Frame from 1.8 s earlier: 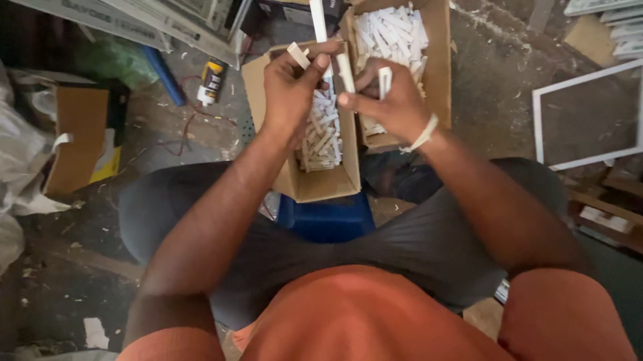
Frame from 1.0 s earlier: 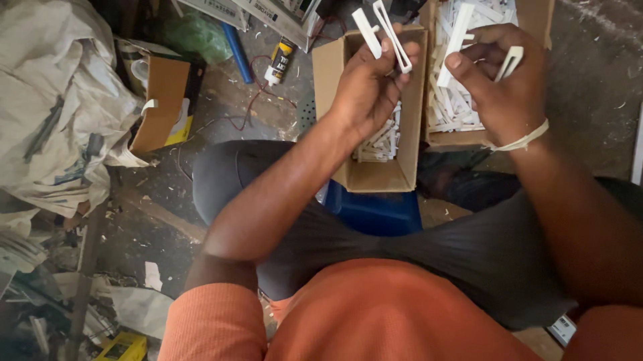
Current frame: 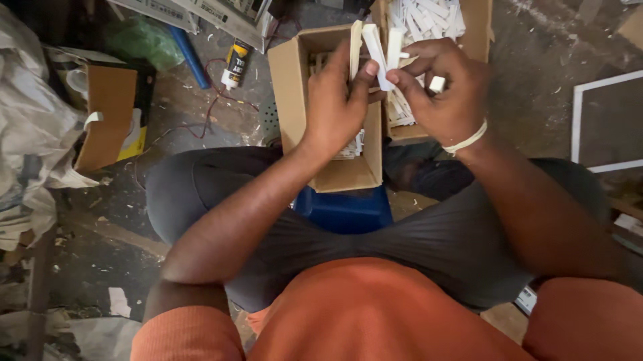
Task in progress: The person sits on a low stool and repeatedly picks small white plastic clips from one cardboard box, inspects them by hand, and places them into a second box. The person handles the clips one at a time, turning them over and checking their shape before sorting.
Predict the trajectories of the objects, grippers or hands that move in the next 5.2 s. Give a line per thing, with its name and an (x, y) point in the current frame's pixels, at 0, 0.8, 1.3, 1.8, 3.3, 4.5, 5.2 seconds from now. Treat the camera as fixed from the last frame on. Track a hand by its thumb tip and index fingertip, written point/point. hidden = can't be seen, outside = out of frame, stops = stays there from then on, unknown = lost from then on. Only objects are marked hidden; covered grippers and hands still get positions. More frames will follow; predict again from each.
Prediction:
white slotted plastic clip: (377, 57) (417, 73) hidden hidden hidden hidden hidden
white pegged plastic clip: (356, 48) (404, 93) (377, 59) (385, 67) (390, 30) outside (393, 45)
white pegged plastic clip: (395, 50) (424, 66) (422, 50) (397, 52) hidden hidden hidden
white slotted plastic clip: (437, 84) (469, 80) (452, 68) (429, 84) (400, 79) (444, 41) (420, 52)
left hand: (374, 64)/(365, 32) (393, 101)/(411, 64) (388, 70)/(394, 52) (401, 64)/(398, 40) (382, 48)/(385, 52) (352, 42)/(362, 25) (394, 77)/(398, 43)
right hand: (391, 71)/(410, 58) (405, 93)/(428, 94) (407, 71)/(419, 63) (397, 82)/(405, 76) (403, 66)/(395, 51) (422, 57)/(432, 6) (410, 66)/(443, 29)

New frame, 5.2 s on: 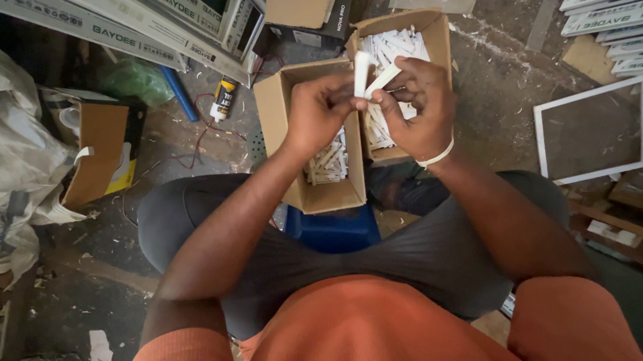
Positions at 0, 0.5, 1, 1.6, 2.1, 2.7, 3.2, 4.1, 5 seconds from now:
white pegged plastic clip: (361, 74) (380, 98) (386, 97) hidden hidden hidden hidden hidden hidden
white slotted plastic clip: (383, 80) (387, 93) (392, 93) hidden hidden hidden hidden hidden hidden
white plastic clip: hidden hidden hidden hidden hidden (370, 68) (357, 70) (379, 100) (376, 95)
white pegged plastic clip: hidden hidden hidden hidden hidden (388, 79) (443, 55) (387, 87) (383, 82)
left hand: (364, 103)/(365, 72) (360, 123)/(376, 74) (353, 129)/(378, 76) (355, 121)/(337, 67) (348, 85)/(330, 58) (383, 105)/(379, 91) (366, 93)/(369, 73) (376, 123)/(381, 72) (373, 124)/(378, 70)
right hand: (376, 93)/(400, 60) (375, 110)/(390, 89) (388, 93)/(402, 85) (394, 92)/(391, 77) (388, 66)/(394, 76) (412, 66)/(407, 68) (445, 65)/(455, 58) (383, 108)/(394, 104) (383, 106)/(387, 91)

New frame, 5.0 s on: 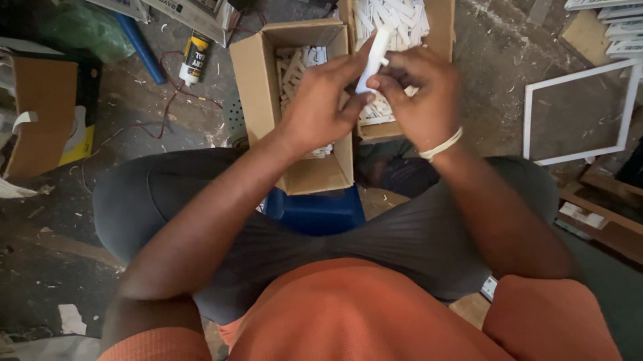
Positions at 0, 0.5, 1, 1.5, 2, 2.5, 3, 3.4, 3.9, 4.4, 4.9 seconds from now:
white plastic clip: hidden hidden hidden hidden hidden hidden (348, 18) (351, 44) (349, 46) (367, 64) (366, 70)
white pegged plastic clip: hidden hidden hidden hidden hidden hidden hidden (394, 30) (364, 44) (378, 57) (375, 62)
left hand: (364, 97)/(375, 34) (343, 102)/(360, 38) (339, 100)/(325, 29) (345, 63)/(328, 10) (356, 46)/outside (349, 40)/(337, 4) (364, 41)/(350, 24) (360, 55)/(368, 24) (345, 67)/(346, 33) (358, 96)/(369, 40) (334, 102)/(368, 43)
right hand: (377, 78)/(383, 60) (366, 85)/(375, 73) (412, 66)/(422, 55) (364, 72)/(373, 51) (382, 58)/(394, 34) (370, 63)/(391, 40) (360, 64)/(365, 39) (390, 54)/(415, 2) (369, 62)/(377, 16) (369, 80)/(381, 43) (369, 66)/(380, 52)

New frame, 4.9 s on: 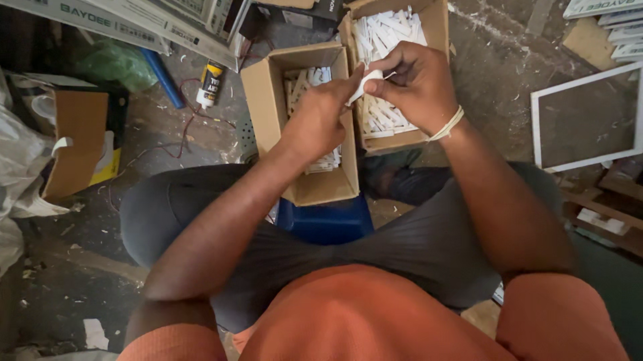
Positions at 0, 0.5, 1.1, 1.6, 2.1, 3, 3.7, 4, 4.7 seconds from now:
white plastic clip: hidden hidden hidden (429, 53) (351, 64) (368, 61) (333, 52) (352, 57) (339, 47)
white pegged plastic clip: hidden hidden hidden (437, 82) (343, 73) (369, 42) (392, 39) (394, 49) (364, 54)
left hand: (337, 117)/(365, 62) (313, 111)/(306, 62) (325, 82)/(314, 60) (366, 96)/(350, 77) (356, 80)/(352, 63) (360, 98)/(358, 60) (342, 72)/(346, 64) (347, 81)/(356, 63) (341, 76)/(350, 61)
right hand: (367, 83)/(377, 70) (429, 16)/(434, 22) (376, 98)/(380, 62) (413, 69)/(412, 48) (359, 80)/(347, 64) (374, 58)/(369, 43) (387, 56)/(392, 35) (378, 67)/(386, 50) (362, 71)/(371, 58)

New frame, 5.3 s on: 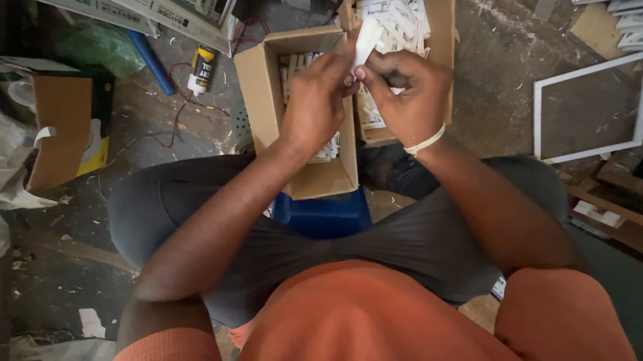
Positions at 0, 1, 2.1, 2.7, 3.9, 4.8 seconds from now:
white plastic clip: (364, 44) (308, 23) hidden hidden hidden hidden
white pegged plastic clip: hidden hidden (324, 35) (334, 35) (345, 41) (322, 33)
left hand: (343, 82)/(360, 31) (315, 44)/(307, 10) (324, 26)/(337, 15) (340, 46)/(340, 13) (338, 49)/(336, 6) (322, 34)/(309, 3)
right hand: (362, 69)/(373, 61) (396, 56)/(395, 48) (354, 60)/(358, 50) (361, 61)/(386, 30) (353, 65)/(370, 19) (337, 73)/(346, 28)

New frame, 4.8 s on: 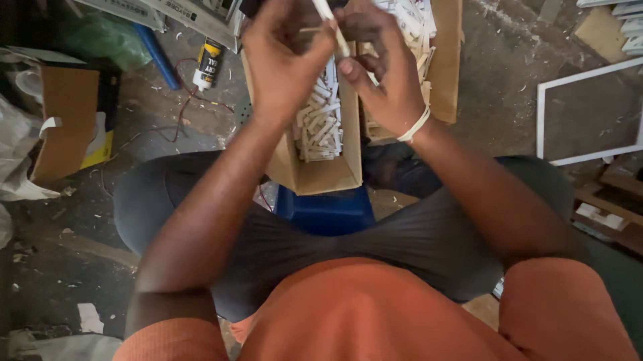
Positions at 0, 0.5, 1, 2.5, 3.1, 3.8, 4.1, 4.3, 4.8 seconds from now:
white pegged plastic clip: (332, 25) (345, 27) (342, 17) (382, 62) hidden hidden hidden hidden hidden
left hand: (332, 26)/outside (345, 37)/(337, 0) (349, 34)/(335, 2) (372, 83)/(374, 55) (335, 83)/(314, 55) (340, 57)/(316, 37) (348, 52)/(324, 33) (370, 50)/(345, 35) (363, 70)/(371, 48)
right hand: (346, 65)/(356, 20) (363, 57)/(357, 57) (364, 54)/(375, 32) (389, 56)/(394, 46) (391, 49)/(395, 31) (379, 104)/(364, 75) (377, 71)/(376, 50) (382, 70)/(376, 44) (383, 35)/(384, 24)

